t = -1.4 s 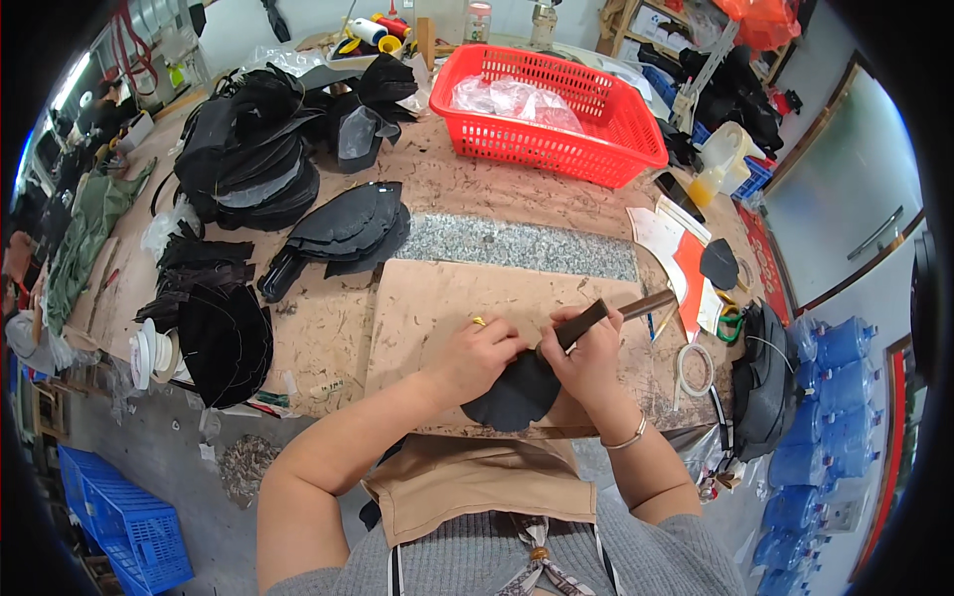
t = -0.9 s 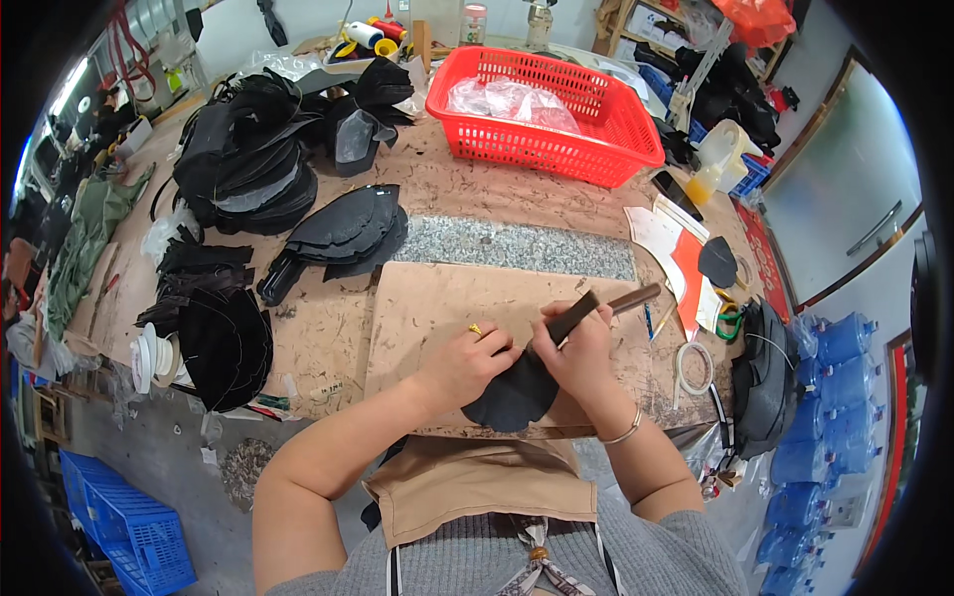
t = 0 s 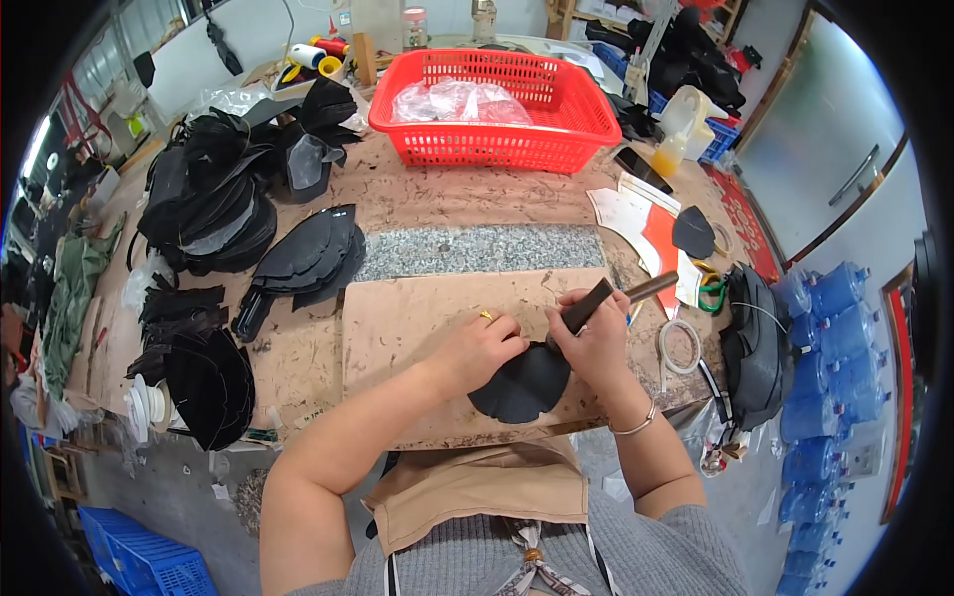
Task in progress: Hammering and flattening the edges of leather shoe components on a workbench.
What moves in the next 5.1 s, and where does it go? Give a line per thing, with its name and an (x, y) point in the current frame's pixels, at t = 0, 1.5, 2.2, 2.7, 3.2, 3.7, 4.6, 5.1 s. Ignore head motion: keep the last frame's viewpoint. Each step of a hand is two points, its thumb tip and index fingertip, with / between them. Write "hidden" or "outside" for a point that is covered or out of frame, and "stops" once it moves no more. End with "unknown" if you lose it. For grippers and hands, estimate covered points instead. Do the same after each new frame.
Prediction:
hammer with wooden handle: (608, 302) (581, 297) (573, 298) (576, 292) (558, 293) (593, 276) (578, 278) (560, 281)
black leather piece: (523, 384) (517, 382) (514, 380) (515, 379) (509, 379) (527, 369) stops
left hand: (509, 354)/(521, 348) (488, 350)/(503, 338) (480, 354)/(491, 343) (477, 364)/(489, 348) (465, 361)/(481, 344) (484, 347)/(499, 336) (481, 346)/(494, 336) (472, 367)/(488, 341)
right hand: (551, 314)/(566, 307) (521, 314)/(535, 305) (511, 312)/(524, 303) (510, 311)/(524, 304) (496, 317)/(510, 311) (536, 289)/(550, 279) (522, 297)/(534, 291) (507, 301)/(521, 295)

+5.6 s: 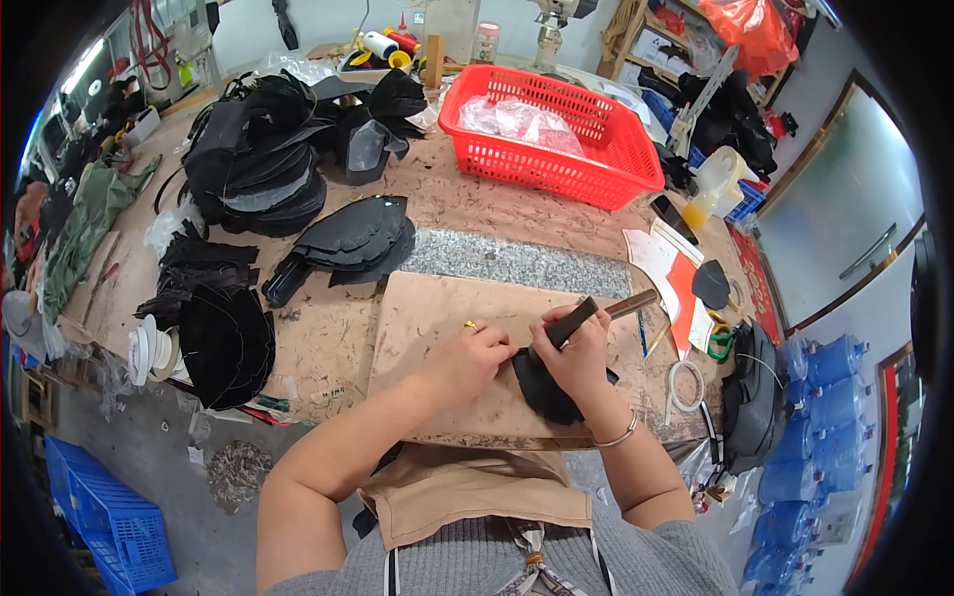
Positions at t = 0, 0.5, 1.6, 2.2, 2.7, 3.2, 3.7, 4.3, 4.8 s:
hammer with wooden handle: (593, 316) (597, 309) (692, 343) (708, 333) (668, 335) (689, 371) (674, 374) (671, 371) (666, 348)
black leather piece: (550, 387) (549, 387) (554, 380) (554, 376) (555, 377) (526, 370) (400, 231) (386, 247) (367, 218)
left hand: (495, 366)/(512, 349) (491, 369)/(507, 353) (524, 450)/(545, 419) (527, 446)/(544, 414) (533, 444)/(550, 411) (503, 376)/(515, 372) (367, 267)/(340, 244) (353, 270)/(327, 253) (372, 260)/(367, 232)
right hand: (534, 328)/(547, 325) (533, 322)/(546, 317) (621, 333)/(637, 330) (629, 313)/(642, 315) (597, 339)/(610, 337) (624, 360)/(646, 356) (625, 372)/(642, 366) (630, 373)/(647, 368) (621, 355)/(637, 340)

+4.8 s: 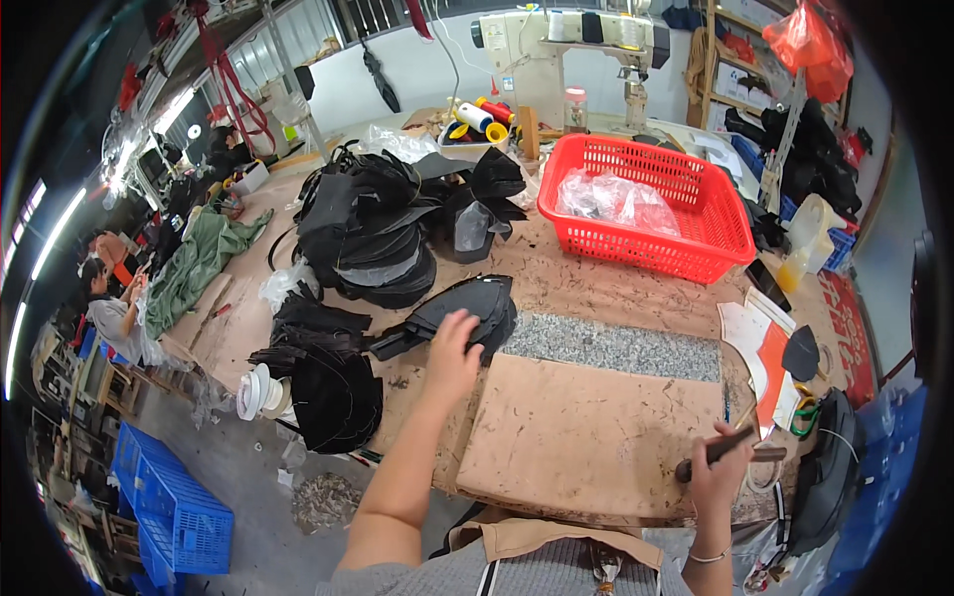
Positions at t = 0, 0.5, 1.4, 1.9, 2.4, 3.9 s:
hammer with wooden handle: (736, 450) (667, 379) stops
stack of black leather pieces with folded edges: (477, 316) (464, 316) (472, 291) (545, 344) (548, 387) (507, 341)
left hand: (473, 346)/(468, 319) (451, 316)/(457, 330) (457, 288)/(467, 297) (515, 343)/(483, 303) (525, 386)/(488, 326) (448, 331)/(487, 321)
right hand: (701, 446)/(718, 431) (541, 326)/(560, 302) (494, 280)/(511, 271) (569, 342)/(577, 307) (605, 347)/(604, 335) (713, 443)/(716, 442)

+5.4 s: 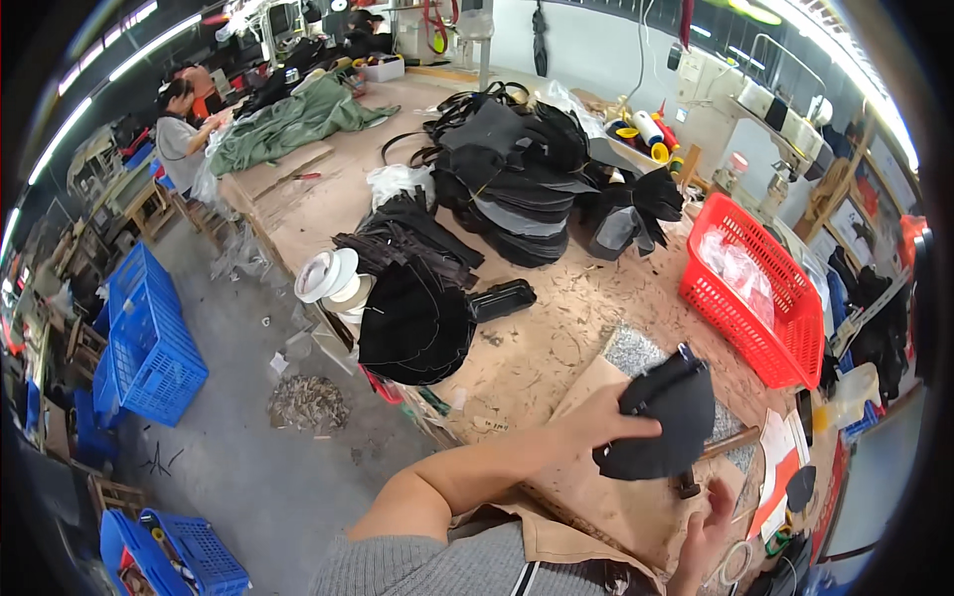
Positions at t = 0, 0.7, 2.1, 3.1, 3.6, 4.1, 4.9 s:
stack of black leather pieces with folded edges: (660, 420) (701, 442) (779, 464) stops
fanned stack of black leather pieces: (416, 326) (416, 326) (416, 326) (416, 329) (420, 313) (482, 321) (601, 396)
left hand: (653, 433)/(659, 403) (616, 502)/(630, 465) (495, 503)/(498, 469) (379, 337)/(375, 330) (365, 304)/(373, 290) (450, 315)/(431, 282) (617, 487)/(633, 457)
right hand: (697, 513)/(720, 482) (727, 449)/(732, 436) (639, 544)/(659, 531) (668, 523)/(683, 514) (658, 487)/(692, 459) (792, 459)/(796, 458) (786, 419)/(813, 419)

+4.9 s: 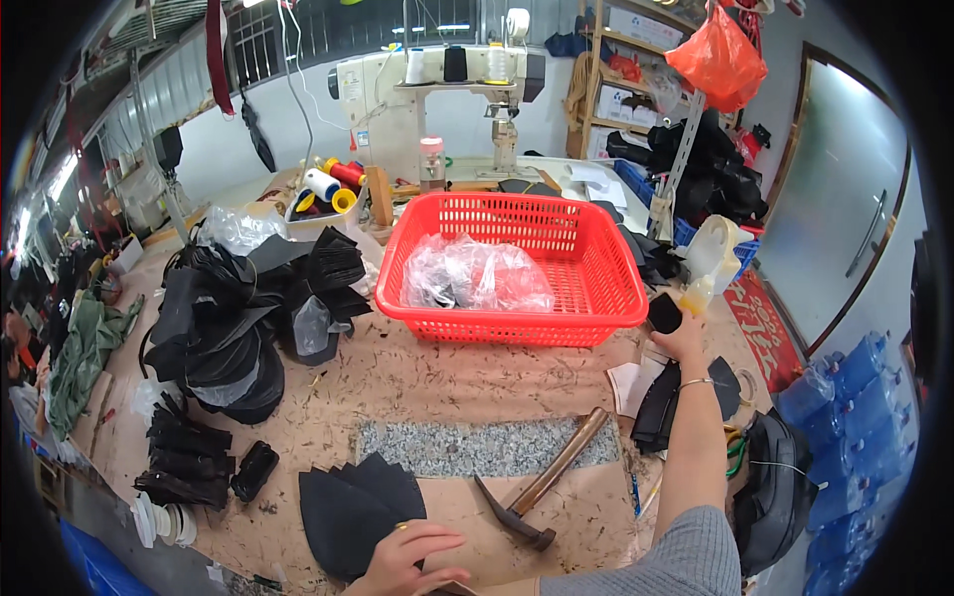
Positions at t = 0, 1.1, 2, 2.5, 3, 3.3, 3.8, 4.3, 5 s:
hammer with wooden handle: (543, 483) (543, 483) (543, 483) (543, 483) (543, 483) (543, 483) (543, 483) (543, 483) (564, 528)
left hand: (462, 576)/(457, 542) outside/(484, 565) outside/(383, 530) (470, 467)/(518, 371) (500, 428)/(539, 359) (503, 410)/(537, 345) (481, 409)/(511, 335) (320, 489)/(281, 446) (352, 499)/(335, 471)
right hand: (651, 337)/(683, 312) (690, 325)/(710, 314) (696, 337)/(708, 335) (654, 333)/(682, 309) (653, 337)/(686, 312) (652, 341)/(686, 313) (650, 339)/(688, 310) (525, 457)/(525, 417) (496, 560)/(518, 519)

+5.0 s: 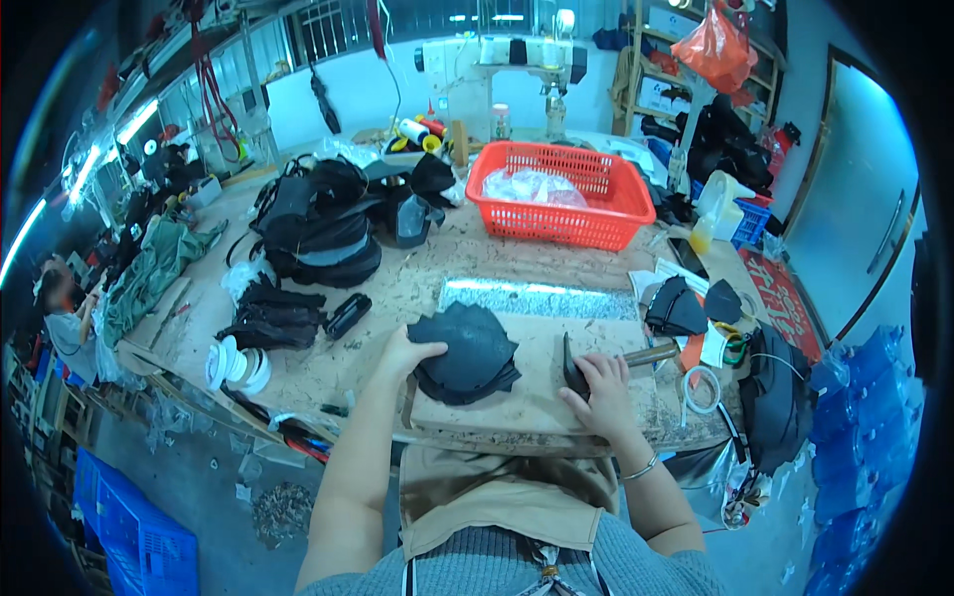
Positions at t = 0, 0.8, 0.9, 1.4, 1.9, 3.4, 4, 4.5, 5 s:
hammer with wooden handle: (616, 362) (618, 360) (618, 360) (618, 360) (632, 372) (658, 388) (646, 375) (647, 373) (634, 367)
fanned stack of black leather pieces: (462, 353) (463, 304) (474, 306) stops
black leather piece: hidden hidden hidden (483, 304) (459, 279) (543, 430) stops
left hand: (444, 348)/(430, 330) (442, 301)/(418, 283) (446, 300)/(416, 267) (481, 309)/(479, 277) (452, 283)/(451, 261) (566, 408)/(575, 404) (567, 412)/(573, 406) (555, 408)/(570, 402) (550, 407)/(563, 402)
right hand: (561, 396)/(580, 360) (560, 399)/(576, 360) (566, 400)/(579, 366) (576, 391)/(580, 368) (568, 379)/(594, 339) (614, 384)/(619, 379) (601, 370)/(606, 369) (604, 377)/(610, 379) (587, 370)/(592, 373)

